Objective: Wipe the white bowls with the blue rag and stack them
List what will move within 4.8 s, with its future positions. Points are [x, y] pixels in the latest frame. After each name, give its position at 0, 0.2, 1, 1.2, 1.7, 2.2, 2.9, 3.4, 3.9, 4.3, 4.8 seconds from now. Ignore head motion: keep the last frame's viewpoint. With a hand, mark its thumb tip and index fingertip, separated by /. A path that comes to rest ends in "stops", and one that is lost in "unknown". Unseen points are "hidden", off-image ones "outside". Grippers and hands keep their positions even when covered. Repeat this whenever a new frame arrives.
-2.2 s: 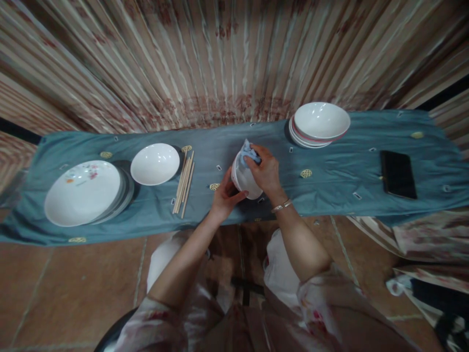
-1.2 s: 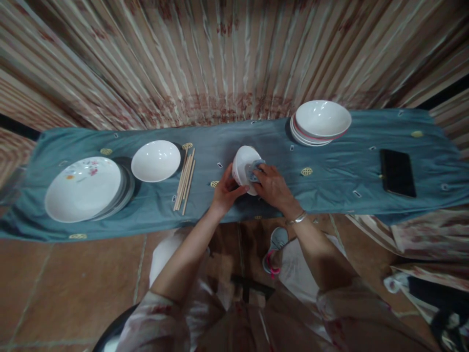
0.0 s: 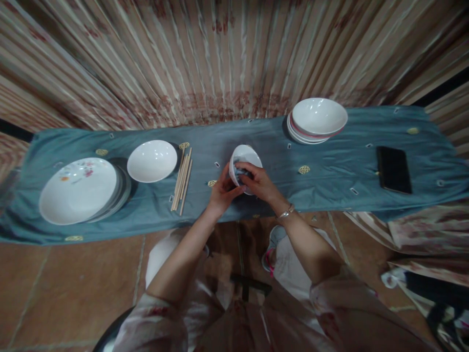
light blue rag: [240, 171] [241, 169] [248, 177] [249, 184] [242, 173] [246, 154] [256, 161] [258, 172] [257, 187] [252, 185] [245, 171]
left hand: [247, 189]/[232, 162] [247, 189]/[233, 162] [246, 187]/[231, 162] [246, 188]/[231, 162] [247, 188]/[232, 162] [251, 190]/[235, 161] [251, 189]/[234, 163] [250, 186]/[233, 162] [248, 186]/[233, 162] [236, 174]/[234, 163] [232, 171]/[236, 164]
right hand: [239, 176]/[230, 168] [238, 175]/[231, 164] [248, 181]/[241, 180] [247, 183]/[239, 184] [240, 180]/[234, 176] [241, 163]/[237, 148] [255, 164]/[255, 155] [261, 180]/[259, 172] [259, 195]/[252, 185] [246, 193]/[240, 180] [239, 169]/[237, 162]

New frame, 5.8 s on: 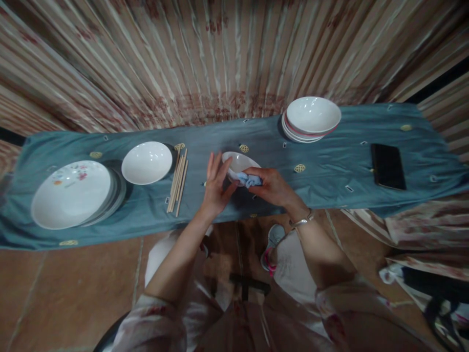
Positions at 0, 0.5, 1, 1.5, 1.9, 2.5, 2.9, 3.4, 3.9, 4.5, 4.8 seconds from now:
white bowl with red flower pattern: [241, 168] [237, 169] [234, 169] [233, 168] [234, 167] [234, 166] [231, 161] [231, 160] [231, 161] [231, 162] [227, 160]
light blue rag: [249, 180] [251, 176] [251, 163] [252, 160] [253, 158] [238, 148] [240, 149] [246, 154] [252, 162] [246, 156] [244, 155]
left hand: [237, 183]/[231, 159] [236, 181]/[229, 170] [231, 178]/[228, 173] [232, 174]/[233, 174] [234, 171]/[235, 176] [226, 162]/[226, 168] [221, 160]/[223, 168] [216, 162]/[216, 168] [216, 167]/[219, 169] [220, 167]/[229, 169] [214, 163]/[222, 166]
right hand: [249, 188]/[239, 183] [248, 183]/[239, 171] [247, 173]/[245, 154] [245, 171]/[248, 150] [247, 168]/[250, 148] [228, 180]/[226, 155] [242, 160]/[237, 138] [252, 154]/[246, 141] [252, 155]/[245, 146] [246, 155]/[242, 144] [246, 151]/[238, 143]

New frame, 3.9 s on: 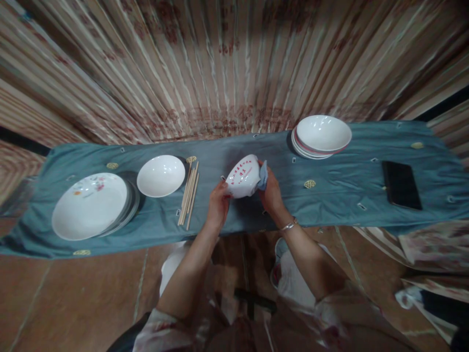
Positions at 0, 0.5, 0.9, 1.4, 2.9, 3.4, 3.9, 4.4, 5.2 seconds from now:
white bowl with red flower pattern: [243, 176] [243, 177] [240, 175] [236, 175] [236, 178] [237, 177] [231, 178] [242, 177] [227, 182]
light blue rag: [262, 176] [258, 172] [256, 170] [255, 175] [245, 169] [256, 176] [252, 178] [255, 170] [241, 170]
left hand: [230, 183]/[231, 184] [234, 182]/[241, 183] [228, 179]/[234, 180] [223, 177]/[230, 178] [224, 179]/[229, 179] [223, 181]/[228, 183] [217, 181]/[216, 176] [233, 180]/[236, 182] [219, 186]/[217, 176]
right hand: [263, 170]/[256, 161] [259, 172]/[254, 159] [259, 167]/[250, 158] [258, 168]/[248, 160] [247, 175]/[240, 157] [253, 166]/[244, 161] [250, 168]/[242, 164] [257, 163]/[250, 157] [242, 179]/[233, 164]

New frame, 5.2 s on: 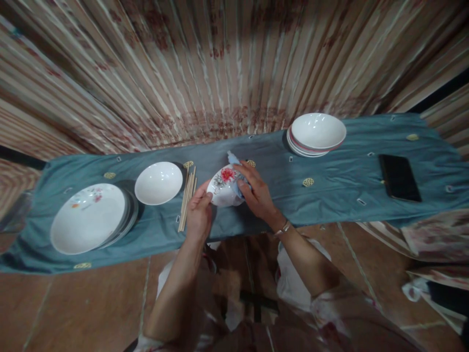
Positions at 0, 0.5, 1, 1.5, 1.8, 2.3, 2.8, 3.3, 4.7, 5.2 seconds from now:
white bowl with red flower pattern: [225, 186] [226, 188] [225, 186] [237, 183] [237, 183] [232, 185] [230, 185] [239, 182] [231, 185] [232, 183]
light blue rag: [238, 173] [238, 177] [245, 184] [253, 174] [253, 174] [249, 177] [248, 182] [255, 176] [249, 182] [250, 179]
left hand: [217, 191]/[215, 180] [214, 188]/[216, 189] [208, 187]/[210, 188] [226, 188]/[231, 182] [224, 189]/[222, 181] [222, 188]/[220, 187] [217, 189]/[212, 183] [230, 197]/[221, 188] [221, 190]/[217, 188] [223, 191]/[221, 186]
right hand: [239, 182]/[230, 168] [239, 182]/[230, 167] [246, 176]/[239, 168] [256, 168]/[248, 160] [255, 171]/[247, 160] [252, 176]/[245, 163] [251, 177]/[246, 167] [257, 176]/[254, 157] [253, 178]/[247, 166] [253, 173]/[246, 164]

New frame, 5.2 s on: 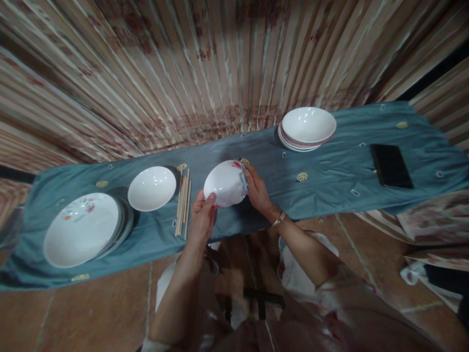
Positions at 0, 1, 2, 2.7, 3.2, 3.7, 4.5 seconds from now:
light blue rag: [243, 178] [241, 173] [242, 174] [237, 189] [227, 182] [223, 179] [231, 173]
left hand: [216, 192]/[214, 188] [218, 187]/[216, 181] [206, 182]/[210, 181] [200, 176]/[205, 172] [204, 174]/[212, 174] [213, 181]/[211, 180] [217, 179]/[217, 178]
right hand: [246, 172]/[239, 163] [246, 175]/[238, 159] [245, 171]/[238, 163] [234, 199]/[242, 175] [229, 203]/[217, 190] [223, 201]/[212, 185] [230, 184]/[226, 165]

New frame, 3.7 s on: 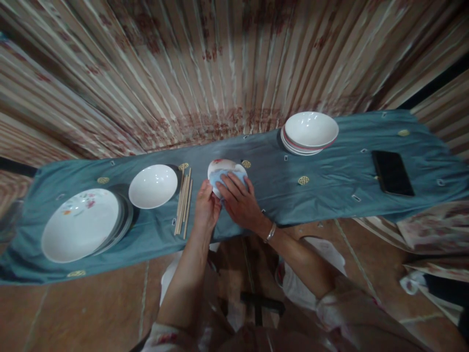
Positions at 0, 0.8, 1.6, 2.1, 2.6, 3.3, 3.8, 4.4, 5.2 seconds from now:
light blue rag: [225, 179] [233, 173] [243, 182] [243, 188] [230, 185] [239, 177] [251, 175] [252, 185] [248, 182]
left hand: [215, 181]/[212, 180] [219, 179]/[219, 178] [213, 179]/[214, 179] [213, 177]/[212, 177] [218, 178]/[217, 179] [227, 180]/[224, 180] [224, 181]/[221, 182] [215, 179]/[216, 179] [217, 179]/[216, 179]
right hand: [224, 201]/[214, 185] [232, 184]/[228, 165] [239, 190]/[243, 171] [240, 200]/[242, 181] [234, 203]/[227, 187] [239, 182]/[236, 165] [253, 168]/[245, 170] [252, 179]/[252, 189] [248, 183]/[244, 176]

